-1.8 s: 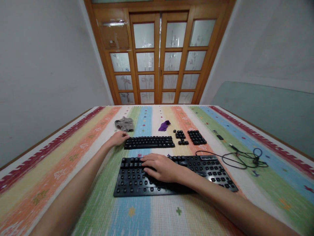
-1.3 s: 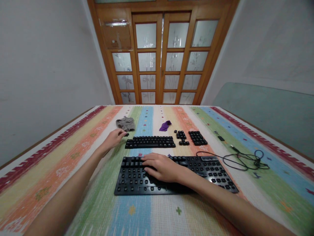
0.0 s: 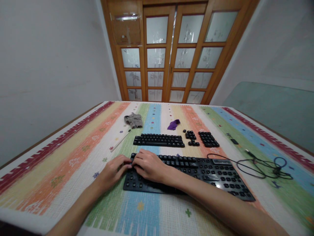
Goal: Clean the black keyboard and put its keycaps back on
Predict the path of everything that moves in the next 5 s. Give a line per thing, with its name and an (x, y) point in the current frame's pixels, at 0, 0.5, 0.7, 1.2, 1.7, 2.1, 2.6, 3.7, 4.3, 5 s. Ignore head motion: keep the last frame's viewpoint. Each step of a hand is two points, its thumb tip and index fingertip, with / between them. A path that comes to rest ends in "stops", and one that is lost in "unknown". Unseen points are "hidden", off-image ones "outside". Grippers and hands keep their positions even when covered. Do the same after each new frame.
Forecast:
black keycap: hidden hidden hidden hidden hidden hidden (143, 134) (135, 165) stops
left hand: (129, 164)/(131, 166) (129, 166)/(132, 167) (128, 166)/(132, 166) (130, 167)/(133, 169) (128, 169)/(130, 173) (129, 166)/(134, 163) (130, 170)/(135, 167) stops
right hand: (135, 167)/(134, 168) (134, 168)/(135, 167) (132, 168)/(134, 168) (132, 169)/(136, 171) (131, 170)/(133, 170) (140, 140)/(139, 141) (143, 134)/(142, 136) (137, 168)/(137, 169) stops

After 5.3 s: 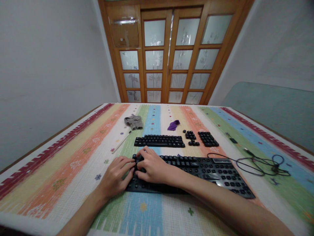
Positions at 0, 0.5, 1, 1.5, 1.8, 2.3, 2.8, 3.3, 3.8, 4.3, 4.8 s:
black keycap: hidden hidden hidden (145, 134) (146, 134) (144, 135) (142, 167) (142, 166) hidden hidden hidden
left hand: (132, 168)/(137, 166) (132, 169)/(138, 166) (136, 175)/(142, 167) (135, 175)/(142, 166) (137, 177)/(144, 166) (136, 177)/(142, 166) (137, 178)/(143, 166) (136, 176)/(144, 166) (136, 177)/(146, 166) (137, 179)/(147, 166) (138, 180)/(147, 166)
right hand: (134, 174)/(139, 173) (142, 174)/(140, 171) (147, 137)/(146, 139) (145, 136)/(144, 137) (146, 135)/(144, 136) (144, 137)/(142, 136) (144, 170)/(143, 169) (142, 169)/(142, 171) (139, 184)/(143, 178) (137, 183)/(143, 175) (141, 176)/(147, 175)

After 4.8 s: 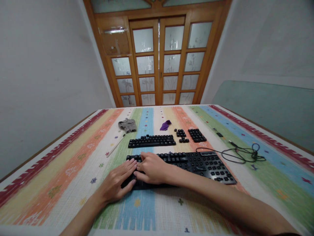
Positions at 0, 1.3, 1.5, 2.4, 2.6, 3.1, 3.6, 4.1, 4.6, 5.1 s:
black keycap: (142, 137) (140, 135) (139, 134) (139, 165) (140, 165) (140, 164) (140, 164) hidden hidden hidden
right hand: (135, 175)/(141, 174) (140, 137)/(139, 137) (138, 136)/(137, 134) (139, 168)/(140, 169) (143, 168)/(140, 170) (144, 167)/(141, 167) (142, 167)/(141, 167) (143, 175)/(138, 169) (138, 172)/(136, 171) (144, 148)/(143, 149)

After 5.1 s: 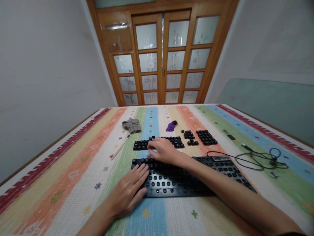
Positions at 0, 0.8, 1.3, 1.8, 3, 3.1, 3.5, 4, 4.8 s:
black keycap: (150, 138) (149, 137) (148, 135) (151, 157) hidden hidden hidden hidden hidden
left hand: (144, 189)/(152, 171) (147, 191)/(152, 170) (146, 189)/(151, 169) (148, 192)/(152, 169) (150, 185)/(155, 170) (150, 185)/(156, 171) (151, 184)/(157, 173) (151, 188)/(157, 173) (154, 195)/(156, 169)
right hand: (151, 151)/(150, 151) (151, 136)/(149, 137) (151, 136)/(146, 136) (153, 159)/(148, 150) (155, 171)/(149, 167) (155, 174)/(148, 168) (152, 177)/(148, 171) (148, 179)/(148, 176) (155, 135)/(155, 136)

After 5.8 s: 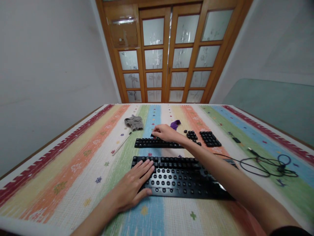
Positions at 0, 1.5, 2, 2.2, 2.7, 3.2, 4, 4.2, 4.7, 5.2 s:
black keycap: (153, 134) (159, 170) (158, 170) (158, 169) hidden hidden hidden hidden hidden hidden
black keycap: hidden (158, 137) (158, 137) (158, 137) (158, 137) (158, 136) (158, 136) (157, 135) (159, 132) (164, 160)
left hand: (152, 192)/(157, 168) (151, 196)/(156, 170) (153, 190)/(158, 169) (155, 191)/(161, 169) (157, 187)/(162, 170) (154, 188)/(159, 167) (155, 196)/(160, 170) (155, 195)/(160, 170) (156, 198)/(161, 171) (156, 201)/(161, 171)
right hand: (153, 133)/(153, 136) (160, 174)/(159, 170) (158, 173)/(158, 171) (158, 171)/(159, 172) (158, 174)/(162, 177) (159, 146)/(159, 149) (158, 135)/(157, 137) (157, 136)/(156, 137) (158, 133)/(157, 133) (164, 159)/(164, 160)

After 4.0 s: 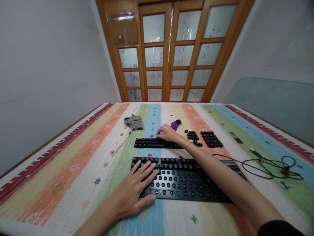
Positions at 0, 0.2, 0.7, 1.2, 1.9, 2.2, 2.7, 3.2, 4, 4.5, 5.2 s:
black keycap: (158, 136) (157, 136) (159, 132) (164, 163) (163, 173) (163, 173) hidden hidden hidden hidden hidden
black keycap: hidden hidden hidden (162, 137) (162, 137) (162, 137) (162, 137) (162, 137) (161, 136) (160, 134) (167, 169)
left hand: (155, 199)/(160, 172) (155, 197)/(160, 171) (156, 200)/(161, 173) (155, 203)/(161, 173) (154, 182)/(159, 173) (158, 179)/(164, 172) (160, 181)/(166, 173) (161, 184)/(166, 172) (164, 189)/(168, 170) (163, 189)/(169, 170) (166, 193)/(167, 172)
right hand: (158, 135)/(157, 137) (157, 136)/(156, 137) (158, 133)/(157, 133) (164, 160)/(164, 161) (163, 173)/(163, 174) (164, 171)/(163, 171) (163, 180)/(155, 169) (160, 182)/(156, 176) (163, 136)/(162, 136) (160, 134)/(159, 135) (169, 170)/(167, 170)

